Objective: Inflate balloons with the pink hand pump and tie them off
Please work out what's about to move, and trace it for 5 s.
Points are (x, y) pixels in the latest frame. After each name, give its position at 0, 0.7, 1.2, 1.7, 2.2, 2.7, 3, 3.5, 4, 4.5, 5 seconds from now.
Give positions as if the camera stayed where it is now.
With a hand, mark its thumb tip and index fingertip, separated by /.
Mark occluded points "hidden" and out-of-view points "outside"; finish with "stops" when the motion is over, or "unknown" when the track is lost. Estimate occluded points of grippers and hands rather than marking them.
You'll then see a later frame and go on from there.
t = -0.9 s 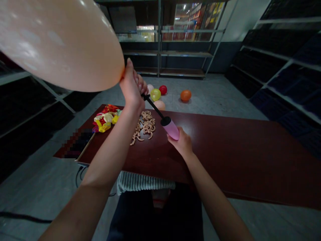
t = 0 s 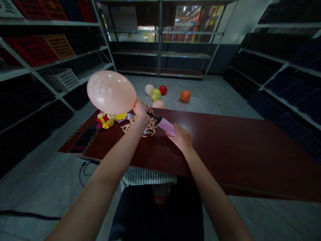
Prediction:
peach printed balloon: (112, 92) (78, 41) (132, 64) (91, 88) (58, 58) (151, 57) (126, 86) (77, 83) (73, 44) (135, 73) (92, 101)
pink hand pump: (165, 125) (172, 124) (172, 122) (164, 128) (167, 127) (177, 122) (168, 123) (164, 128) (171, 125) (173, 123) (163, 128)
left hand: (139, 94)/(141, 106) (137, 62)/(142, 80) (166, 87)/(165, 102) (129, 95)/(131, 106) (118, 73)/(124, 88) (171, 84)/(170, 97) (154, 94)/(153, 105) (119, 89)/(121, 102) (134, 71)/(138, 86) (163, 92)/(163, 104) (128, 99)/(132, 110)
right hand: (168, 133)/(172, 127) (171, 131)/(176, 126) (171, 130)/(176, 125) (166, 134)/(171, 128) (168, 133)/(172, 127) (173, 129)/(179, 125) (169, 131)/(174, 126) (166, 135)/(170, 128) (171, 131)/(176, 126) (173, 130)/(177, 126) (167, 135)/(170, 128)

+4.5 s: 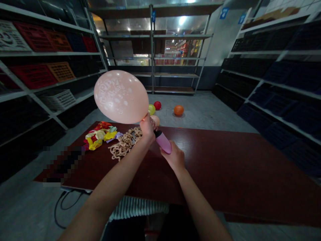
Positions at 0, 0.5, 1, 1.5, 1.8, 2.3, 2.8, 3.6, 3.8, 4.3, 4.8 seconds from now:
peach printed balloon: (121, 97) (79, 124) (53, 120) (102, 117) (100, 118) (67, 129) (59, 121) (98, 107) (83, 119) (54, 119) (106, 101)
pink hand pump: (162, 141) (153, 147) (153, 148) (159, 144) (156, 144) (153, 149) (154, 147) (156, 142) (154, 146) (154, 148) (159, 142)
left hand: (149, 112)/(149, 123) (116, 120)/(120, 130) (98, 114)/(105, 124) (133, 117)/(137, 128) (132, 118)/(138, 129) (106, 120)/(112, 129) (103, 116)/(109, 125) (134, 117)/(136, 125) (121, 119)/(122, 127) (100, 116)/(104, 125) (137, 115)/(140, 125)
right hand: (162, 148)/(166, 143) (157, 153)/(160, 146) (157, 153)/(160, 147) (161, 150)/(165, 144) (159, 151)/(163, 144) (156, 154)/(159, 147) (157, 152)/(161, 147) (158, 151)/(162, 144) (156, 153)/(160, 146) (157, 154)/(160, 146) (160, 150)/(165, 143)

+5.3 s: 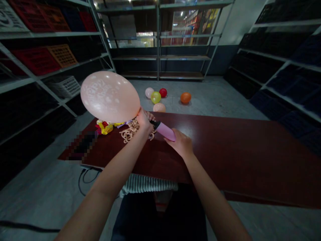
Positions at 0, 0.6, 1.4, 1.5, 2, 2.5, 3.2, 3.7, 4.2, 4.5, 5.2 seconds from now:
peach printed balloon: (110, 97) (67, 108) (114, 86) (112, 86) (81, 100) (65, 72) (105, 84) (62, 95) (67, 81) (106, 76) (79, 101)
pink hand pump: (165, 131) (160, 135) (170, 127) (168, 127) (162, 132) (166, 130) (166, 127) (161, 131) (165, 130) (169, 127) (161, 131)
left hand: (143, 106)/(144, 115) (110, 104)/(112, 112) (152, 98)/(155, 109) (150, 98)/(153, 109) (119, 100)/(122, 109) (116, 84)/(122, 96) (144, 98)/(147, 108) (110, 101)/(113, 109) (115, 91)/(122, 104) (146, 96)/(150, 108) (123, 104)/(127, 113)

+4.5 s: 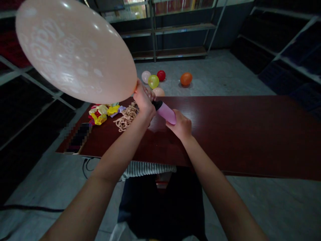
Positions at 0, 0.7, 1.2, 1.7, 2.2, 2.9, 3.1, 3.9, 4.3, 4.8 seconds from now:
peach printed balloon: (76, 52) (54, 90) (9, 69) (67, 39) (79, 80) (102, 89) (83, 89) (72, 96) (73, 96) (72, 99)
pink hand pump: (166, 112) (158, 117) (160, 116) (165, 111) (162, 117) (190, 128) (176, 115) (165, 113) (183, 117) (160, 110)
left hand: (135, 76)/(141, 91) (111, 89)/(116, 100) (77, 73)/(90, 88) (137, 72)/(142, 88) (134, 89)/(135, 99) (131, 84)/(137, 96) (118, 84)/(129, 94) (116, 89)/(123, 100) (117, 89)/(126, 100) (113, 91)/(126, 103)
right hand: (168, 120)/(171, 111) (164, 123)/(165, 115) (164, 123)/(165, 114) (167, 120)/(171, 112) (166, 125)/(168, 117) (192, 138)/(197, 128) (181, 124)/(184, 115) (168, 121)/(171, 113) (186, 124)/(188, 115) (165, 116)/(168, 108)

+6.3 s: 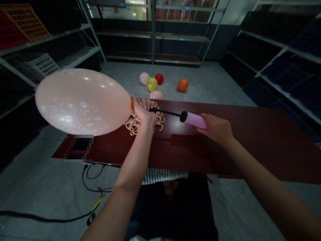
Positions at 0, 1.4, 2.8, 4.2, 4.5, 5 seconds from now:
peach printed balloon: (84, 102) (87, 99) (87, 93) (95, 98) (96, 96) (111, 94)
pink hand pump: (193, 119) (185, 119) (192, 109) (198, 110) (191, 111) (182, 112)
left hand: (131, 92)/(141, 105) (133, 91)/(140, 103) (134, 83)/(143, 96) (137, 86)/(145, 100) (140, 86)/(150, 100) (152, 89)/(161, 103)
right hand: (197, 125)/(199, 117) (190, 124)/(193, 115) (202, 111)/(204, 105) (210, 112)/(210, 106) (199, 113)/(201, 108) (190, 116)/(192, 110)

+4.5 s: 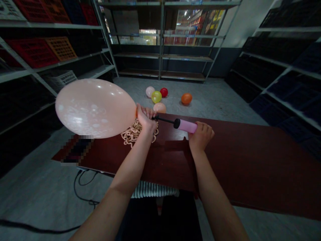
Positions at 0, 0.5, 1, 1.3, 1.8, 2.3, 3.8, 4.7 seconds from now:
peach printed balloon: (96, 108) (109, 107) (96, 112) (91, 112) (102, 111) (105, 111) (106, 112) (87, 110)
pink hand pump: (185, 125) (176, 126) (178, 125) (183, 126) (177, 126) (173, 126) (176, 126) (189, 126)
left hand: (135, 101)/(144, 114) (147, 104)/(153, 116) (138, 105)/(143, 115) (133, 105)/(139, 115) (140, 104)/(149, 116) (143, 105)/(149, 117) (146, 106)/(154, 118) (129, 100)/(137, 113)
right hand: (192, 128)/(194, 123) (183, 130)/(185, 124) (187, 129)/(188, 123) (193, 129)/(194, 123) (184, 130)/(186, 125) (181, 131)/(183, 124) (182, 131)/(184, 126) (198, 129)/(199, 123)

